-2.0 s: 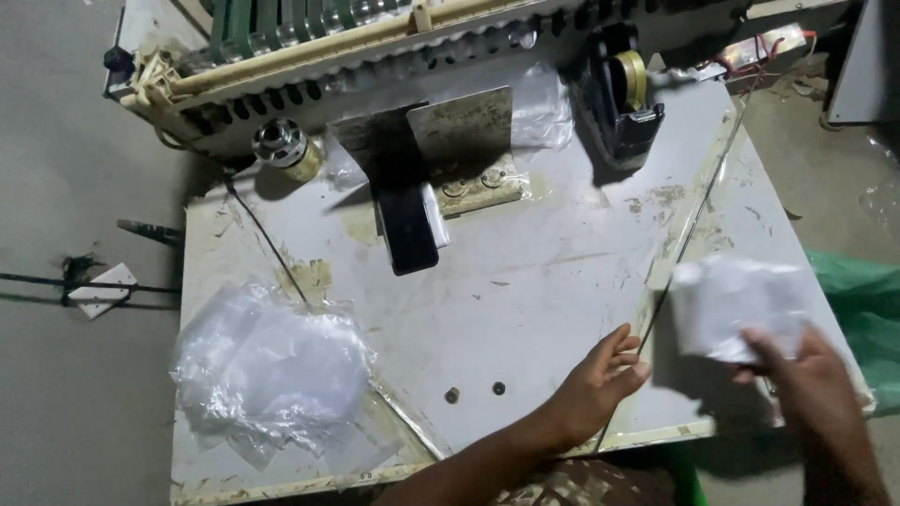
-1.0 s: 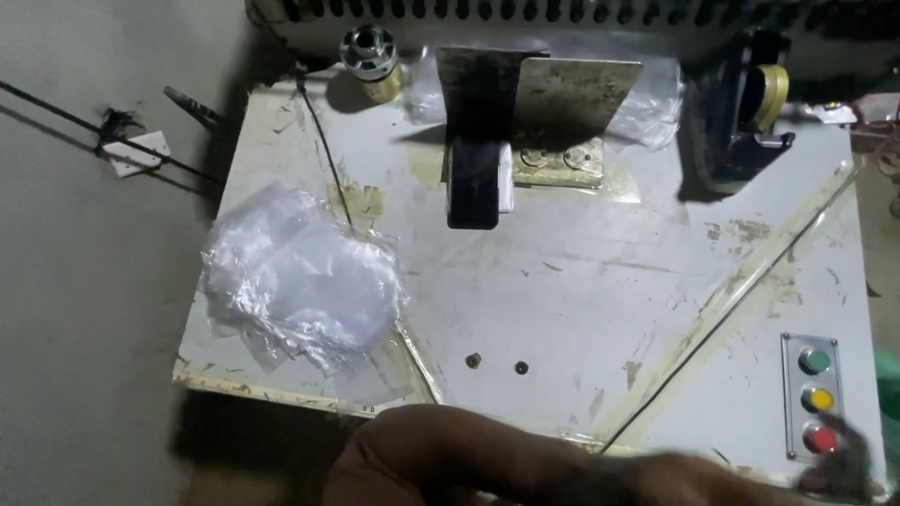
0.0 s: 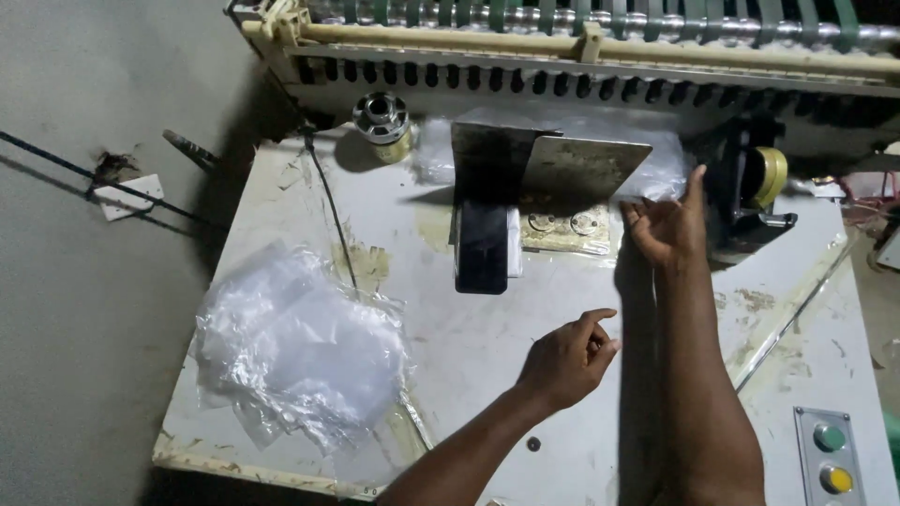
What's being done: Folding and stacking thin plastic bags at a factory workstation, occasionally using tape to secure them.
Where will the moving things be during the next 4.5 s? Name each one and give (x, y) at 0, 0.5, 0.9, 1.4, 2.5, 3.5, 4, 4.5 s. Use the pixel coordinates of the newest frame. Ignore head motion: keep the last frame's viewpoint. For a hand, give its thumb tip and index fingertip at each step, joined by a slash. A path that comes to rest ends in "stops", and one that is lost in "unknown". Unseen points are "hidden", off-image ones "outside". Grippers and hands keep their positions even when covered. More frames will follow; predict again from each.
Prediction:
stack of clear plastic bags: (437, 152) (437, 152) (437, 152) (437, 152) hidden (465, 487) (483, 407) (462, 359)
stack of clear plastic bags: (654, 166) (654, 166) (654, 166) (654, 166) (673, 184) (637, 401) (638, 431) (735, 403)
left hand: (612, 344)/(611, 318) (610, 346)/(610, 319) (611, 348)/(611, 321) (615, 349)/(613, 322) (638, 366)/(628, 330) (526, 482)/(498, 478) (462, 418)/(461, 406) (466, 417)/(465, 407)
right hand: (698, 167)/(651, 180) (693, 180)/(656, 181) (691, 182)/(656, 181) (702, 183)/(657, 180) (673, 199)/(670, 200) (599, 452)/(573, 366) (653, 429)/(644, 408) (619, 306)/(637, 263)

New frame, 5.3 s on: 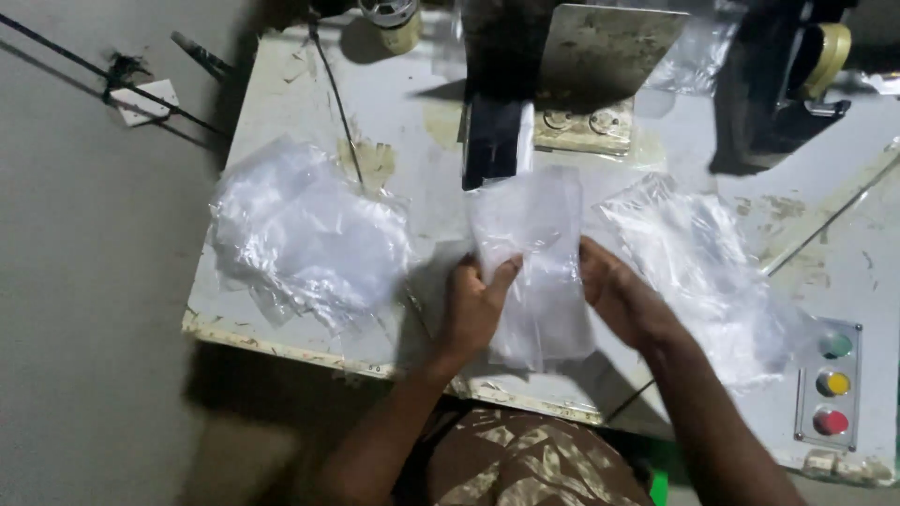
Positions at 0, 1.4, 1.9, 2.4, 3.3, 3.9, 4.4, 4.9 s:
stack of clear plastic bags: (532, 267) (538, 408) (533, 418) (550, 323) (583, 291) (537, 268) (574, 257) (561, 331)
single clear plastic bag: hidden hidden hidden hidden (364, 284) (494, 263) (573, 253) (559, 331)
left hand: (523, 258)/(512, 270) (504, 428)/(492, 442) (514, 432)/(515, 387) (532, 308)/(539, 285) (354, 264)/(363, 263) (477, 284)/(481, 264) (568, 310)/(592, 296) (573, 340)/(565, 282)
right hand: (610, 261)/(556, 222) (589, 417)/(566, 386) (573, 398)/(529, 401) (584, 341)/(577, 334) (592, 303)/(599, 294) (557, 310)/(555, 274) (603, 286)/(589, 291) (609, 308)/(586, 305)

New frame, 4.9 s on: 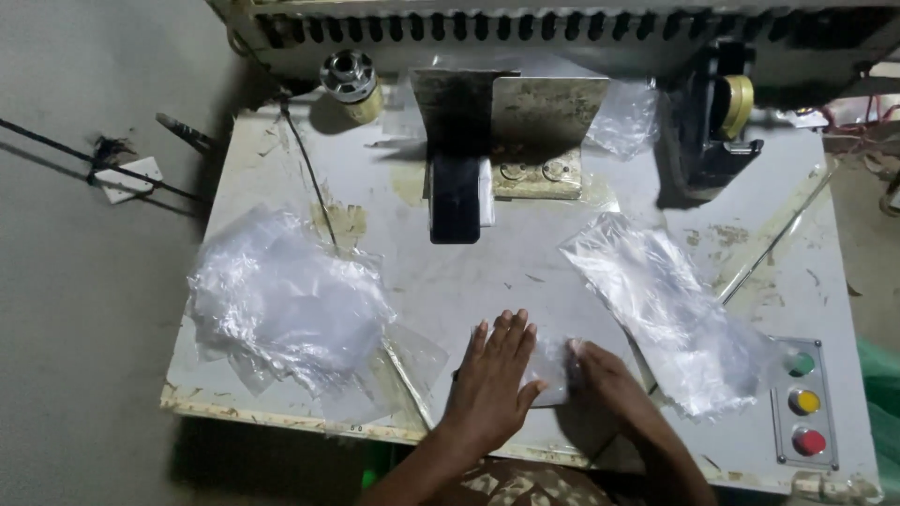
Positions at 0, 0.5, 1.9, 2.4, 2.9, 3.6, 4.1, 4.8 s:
stack of clear plastic bags: (534, 371) (528, 375) (541, 372) (551, 338) (570, 340) (615, 414) (613, 411) (611, 381)
stack of clear plastic bags: (664, 312) (664, 312) (664, 312) (664, 312) (664, 312) (664, 312) (669, 312) (623, 473)
single clear plastic bag: (534, 371) (531, 372) (549, 372) (562, 341) (580, 342) (627, 415) (621, 414) (661, 392)
left hand: (547, 379)/(534, 323) (536, 377)/(533, 327) (530, 365)/(549, 346) (538, 372)/(571, 353) (566, 361)/(592, 349) (626, 390)/(641, 389) (628, 320)/(602, 308) (552, 416)/(573, 411)
right hand: (579, 344)/(559, 343) (522, 400)/(532, 338) (558, 356)/(551, 351) (742, 107)/(748, 146) (737, 182)/(727, 197) (631, 399)/(675, 388) (669, 309)/(705, 291) (655, 474)/(612, 450)

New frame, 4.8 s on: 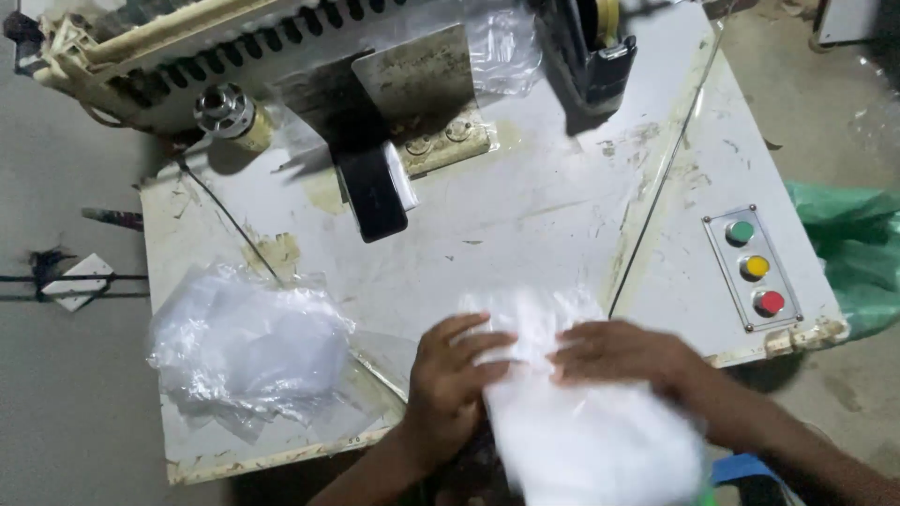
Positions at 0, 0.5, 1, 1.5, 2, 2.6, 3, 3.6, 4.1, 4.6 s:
stack of clear plastic bags: (577, 408) (500, 391) (427, 442) (343, 444) (466, 329) (396, 362) (340, 350) (442, 344) (424, 334) (458, 360)
single clear plastic bag: (612, 314) (639, 287) stops
single clear plastic bag: (373, 368) (373, 368) (373, 368) (373, 368) (389, 400) (475, 281) (439, 281) (509, 324) (498, 331) (512, 341)
left hand: (494, 379)/(513, 367) (492, 445)/(510, 431) (482, 393)/(472, 382) (422, 398)/(402, 359) (338, 398)/(347, 408) (415, 359)/(425, 305) (470, 327)/(477, 317) (489, 342)/(458, 294) (483, 345)/(473, 298) (492, 351)/(461, 308)
right hand: (605, 398)/(567, 389) (568, 404)/(546, 348) (548, 383)/(573, 390) (502, 377)/(493, 358) (548, 316)/(543, 300) (512, 322)/(506, 304) (482, 320)/(473, 321) (515, 300)/(503, 304) (484, 372)/(469, 317) (523, 348)/(495, 306)

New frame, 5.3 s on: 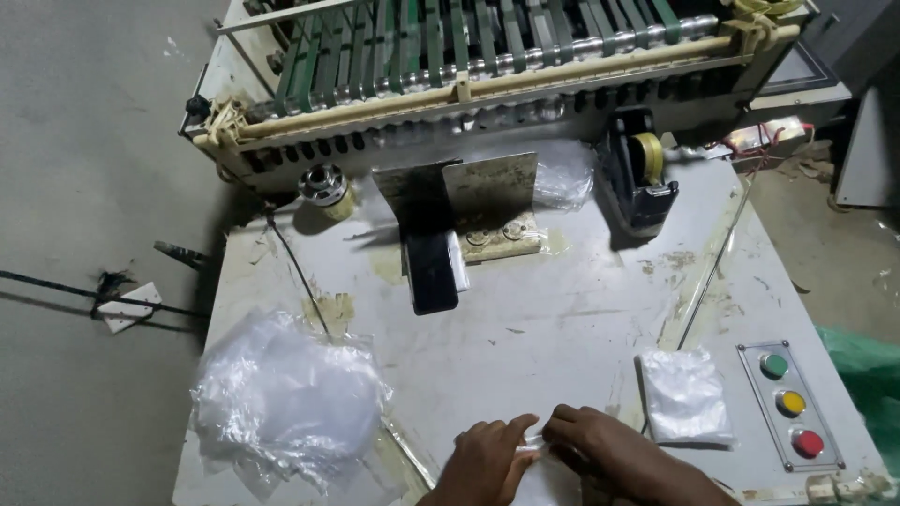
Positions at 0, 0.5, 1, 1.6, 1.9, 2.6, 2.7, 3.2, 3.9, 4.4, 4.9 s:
stack of clear plastic bags: (683, 398) (683, 398) (683, 398) (683, 398) (683, 398) (647, 403) (647, 400) outside hidden hidden hidden
stack of clear plastic bags: (541, 467) (510, 330) (532, 371) (567, 353) (642, 420) (647, 408) (646, 404) outside hidden hidden hidden
single clear plastic bag: (541, 467) (515, 330) (537, 368) (568, 349) (642, 417) (655, 407) (656, 403) outside hidden hidden hidden
left hand: (534, 456)/(533, 417) (488, 355)/(508, 324) (526, 401)/(541, 377) (574, 385)/(591, 374) (628, 396)/(644, 392) (652, 376)/(650, 359) (651, 375)/(648, 353) (538, 309)/(548, 292) (522, 321)/(524, 302) (525, 320)/(519, 292) (533, 329)/(532, 300)
right hand: (553, 447)/(543, 444) (647, 225)/(654, 194) (661, 161)/(652, 171) (601, 384)/(608, 377) (655, 417)/(678, 389) (670, 420)/(664, 398) (666, 417)/(653, 398) outside (694, 289)/(695, 271) (590, 144)/(556, 171) (592, 165)/(556, 174)

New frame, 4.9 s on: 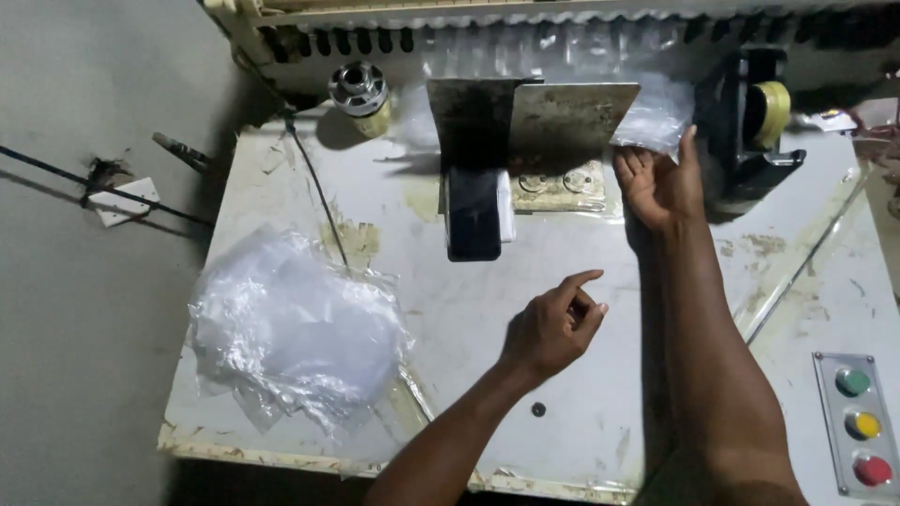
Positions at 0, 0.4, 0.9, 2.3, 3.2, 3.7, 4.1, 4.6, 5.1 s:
stack of clear plastic bags: (415, 119) (415, 119) (415, 119) hidden (507, 436) (463, 407) (432, 384) (520, 362) (535, 407)
stack of clear plastic bags: (654, 115) (654, 115) (654, 115) (676, 117) (644, 312) (596, 428) (668, 379) (700, 330) (700, 330)
left hand: (597, 312)/(600, 277) (620, 340)/(620, 297) (631, 354)/(634, 318) (633, 335)/(635, 301) (553, 397)/(536, 396) (493, 393)/(487, 404) (450, 357)/(446, 364) (528, 359)/(531, 349) (543, 377)/(552, 352)
right hand: (697, 123)/(643, 128) (689, 151)/(653, 142) (697, 137)/(646, 129) (674, 124)/(676, 120) (666, 359)/(625, 303) (584, 411)/(575, 382) (676, 359)/(671, 336) (780, 317)/(803, 276) (849, 358)/(828, 340)

